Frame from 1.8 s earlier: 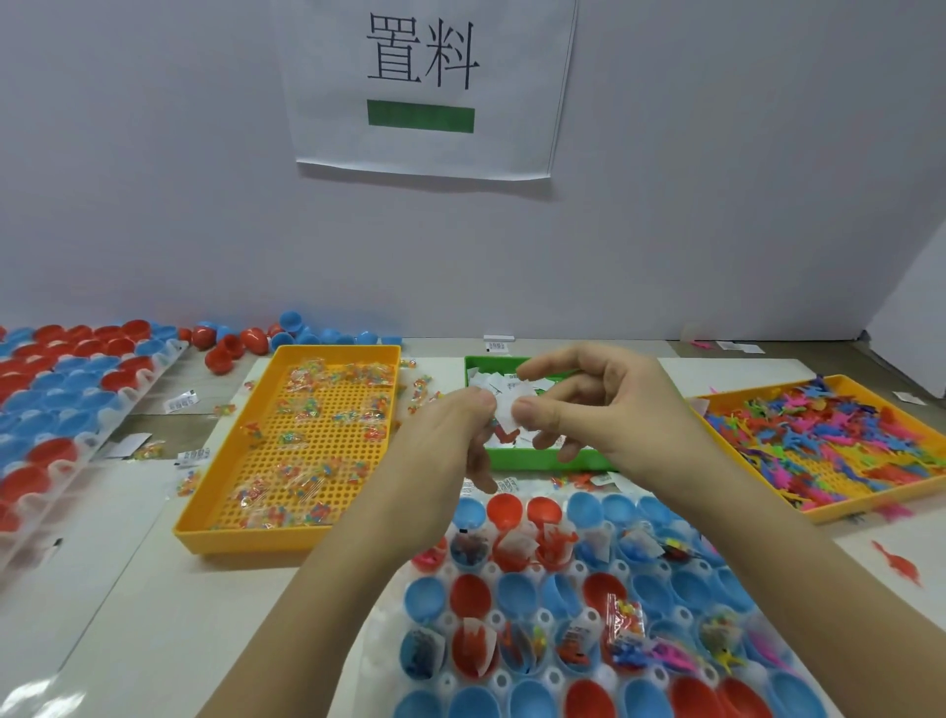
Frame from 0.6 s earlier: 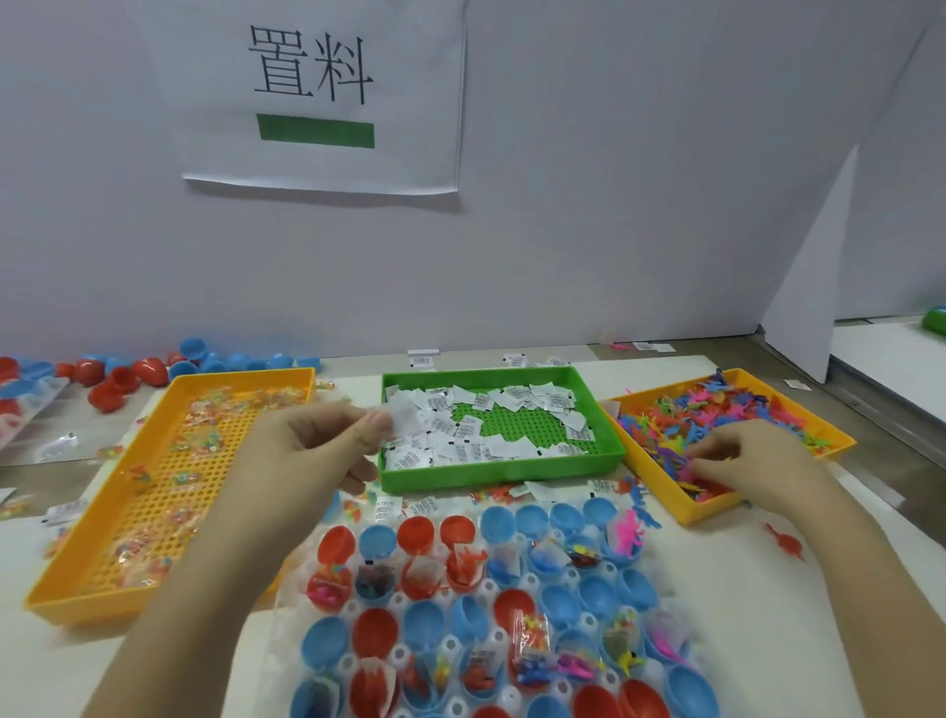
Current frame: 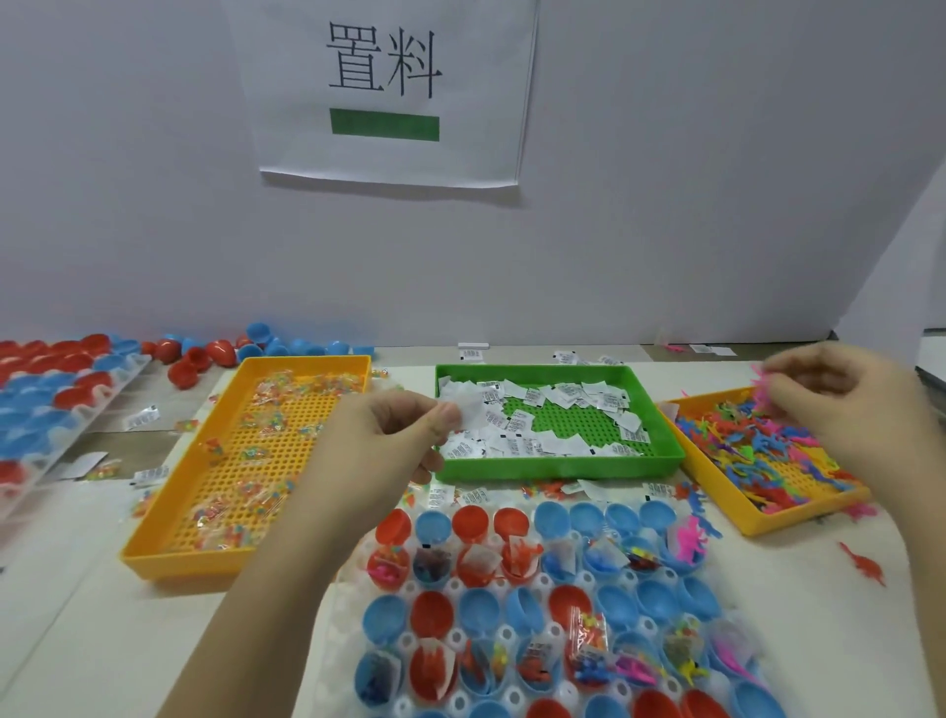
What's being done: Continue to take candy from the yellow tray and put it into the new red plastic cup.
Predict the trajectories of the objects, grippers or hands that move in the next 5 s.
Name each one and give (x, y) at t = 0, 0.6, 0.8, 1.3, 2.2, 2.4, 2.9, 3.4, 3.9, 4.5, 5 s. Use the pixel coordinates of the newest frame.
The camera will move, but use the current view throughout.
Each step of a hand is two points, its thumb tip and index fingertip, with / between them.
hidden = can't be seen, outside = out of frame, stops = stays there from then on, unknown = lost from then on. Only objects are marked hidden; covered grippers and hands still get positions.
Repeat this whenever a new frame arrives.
white paper slip: (464, 406) (530, 437) (533, 439) (542, 443) outside outside outside outside outside hidden hidden
small pink plastic toy: (763, 389) (541, 446) (548, 448) (551, 448) outside outside outside outside outside hidden hidden
left hand: (453, 404)/(461, 423) (533, 439)/(537, 464) (539, 450)/(543, 467) (541, 435)/(549, 454) outside outside outside outside outside (296, 480)/(302, 475) (337, 406)/(334, 402)
right hand: (756, 379)/(755, 370) (556, 442)/(544, 429) (561, 446)/(545, 425) (564, 442)/(540, 415) outside outside outside outside outside (574, 497)/(575, 503) (548, 451)/(552, 445)

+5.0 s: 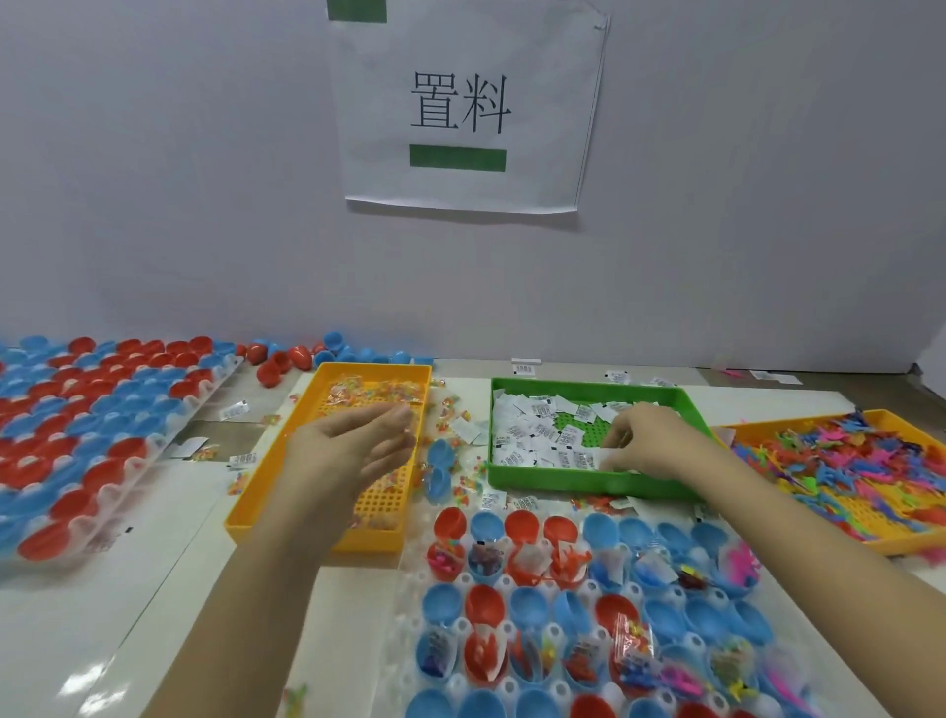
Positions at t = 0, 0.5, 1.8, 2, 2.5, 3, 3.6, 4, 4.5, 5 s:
white paper slip: (606, 457) (581, 396) (527, 434) (528, 438) (534, 444) (540, 450) (550, 432) (591, 583) outside outside
small blue plastic toy: hidden hidden hidden hidden (834, 469) (568, 458) (539, 436) (577, 586) outside outside
left hand: (410, 408)/(404, 405) (476, 422)/(466, 407) (525, 455)/(531, 411) (525, 456)/(535, 414) (531, 462)/(544, 417) (533, 460)/(542, 415) (542, 453)/(564, 413) (577, 589)/(625, 585) outside outside
right hand: (598, 466)/(602, 461) (572, 392)/(574, 389) (812, 512)/(810, 496) (830, 498)/(827, 494) (838, 469)/(837, 469) (573, 465)/(553, 444) (553, 458)/(542, 415) (592, 606)/(590, 569) outside outside

